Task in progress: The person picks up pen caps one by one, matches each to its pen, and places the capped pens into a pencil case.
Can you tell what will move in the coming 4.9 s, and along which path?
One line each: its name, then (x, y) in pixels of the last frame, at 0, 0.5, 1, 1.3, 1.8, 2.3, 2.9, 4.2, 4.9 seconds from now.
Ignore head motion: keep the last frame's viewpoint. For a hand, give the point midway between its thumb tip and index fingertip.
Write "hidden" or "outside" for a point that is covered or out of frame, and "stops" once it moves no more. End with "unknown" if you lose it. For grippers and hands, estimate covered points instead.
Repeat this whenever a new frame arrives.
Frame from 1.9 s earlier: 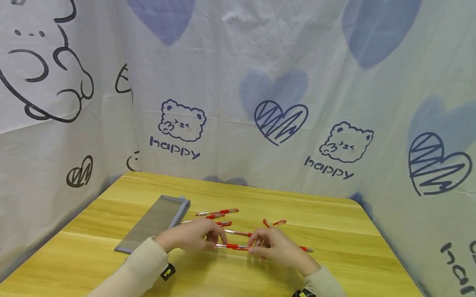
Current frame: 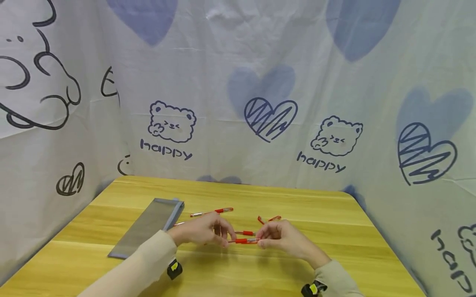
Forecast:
red gel pen: (233, 241) (236, 225) (240, 216) (241, 214) (239, 215) stops
clear pen cap with red clip: (253, 242) (252, 225) (252, 214) stops
left hand: (231, 238) (232, 223) (236, 216) (239, 214) (236, 209) (235, 211) (238, 220) (237, 232) (233, 237)
right hand: (255, 236) (268, 229) (278, 228) (279, 228) (282, 228) (281, 227) (284, 223) (286, 214) (278, 215)

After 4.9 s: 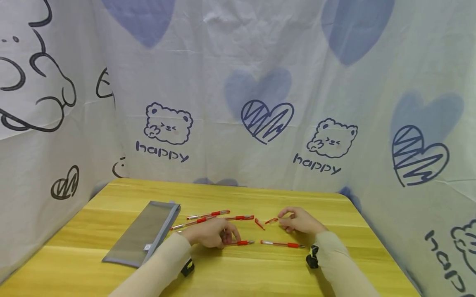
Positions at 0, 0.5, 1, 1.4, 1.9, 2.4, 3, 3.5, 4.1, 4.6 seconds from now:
red gel pen: (233, 243) (232, 246) (232, 246) (231, 245) (231, 246) (231, 246) (231, 247) (228, 243) (226, 238) (225, 236)
left hand: (230, 239) (227, 242) (227, 242) (227, 243) (227, 243) (227, 243) (227, 244) (225, 239) (221, 235) (220, 234)

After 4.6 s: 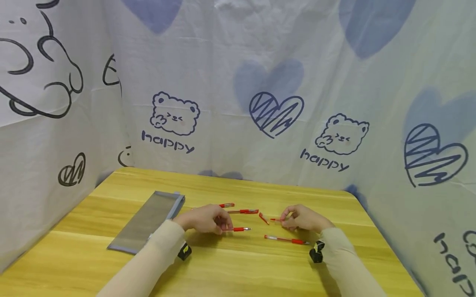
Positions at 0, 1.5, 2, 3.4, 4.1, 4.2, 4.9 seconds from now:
red gel pen: (230, 229) (231, 224) (234, 225) (238, 225) (238, 225) (238, 225) (243, 224)
clear pen cap with red clip: (277, 219) (274, 222) (265, 223) (259, 226) (258, 226) (258, 226) (262, 227)
left hand: (225, 228) (226, 222) (230, 222) (232, 222) (233, 222) (234, 222) (240, 221)
right hand: (277, 219) (273, 221) (268, 223) (258, 223) (258, 223) (259, 223) (263, 223)

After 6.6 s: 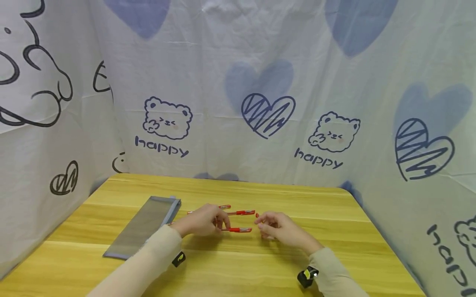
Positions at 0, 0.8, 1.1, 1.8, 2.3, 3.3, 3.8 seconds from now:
red gel pen: (228, 229) (222, 232) (203, 238) stops
red gel pen: (269, 238) (269, 238) (269, 238) (269, 238) (269, 238) (269, 238) (286, 244)
clear pen cap with red clip: (245, 230) (233, 231) (231, 230) (231, 230) (231, 230) hidden hidden
left hand: (224, 227) (215, 226) (213, 223) (218, 220) (227, 221) (258, 225) (269, 227)
right hand: (254, 221) (265, 216) (266, 216) (269, 216) (275, 217) (291, 223) (297, 222)

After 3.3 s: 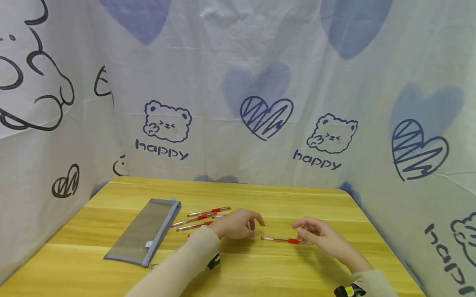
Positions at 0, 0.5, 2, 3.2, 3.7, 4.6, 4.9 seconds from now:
red gel pen: (283, 240) (284, 241) (283, 241) (264, 239) (251, 237) (231, 233) (228, 232)
left hand: (257, 226) (268, 228) (274, 236) (253, 231) (241, 230) (223, 231) (221, 230)
right hand: (290, 223) (296, 222) (306, 223) (293, 217) (284, 216) (265, 213) (260, 214)

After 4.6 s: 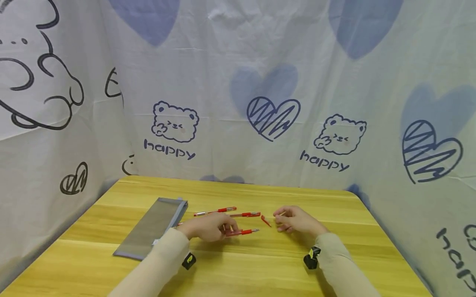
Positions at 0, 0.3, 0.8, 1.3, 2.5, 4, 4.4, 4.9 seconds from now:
red gel pen: (237, 233) (235, 232) (231, 230) (230, 229) (229, 230) (222, 226) (220, 226) (222, 232)
clear pen cap with red clip: (266, 220) (266, 220) (264, 221) (260, 222) (265, 225) (263, 229) stops
left hand: (229, 231) (227, 230) (222, 227) (221, 227) (220, 229) (214, 226) (216, 225) (219, 229)
right hand: (271, 214) (266, 215) (261, 214) (258, 215) (262, 218) (265, 226) stops

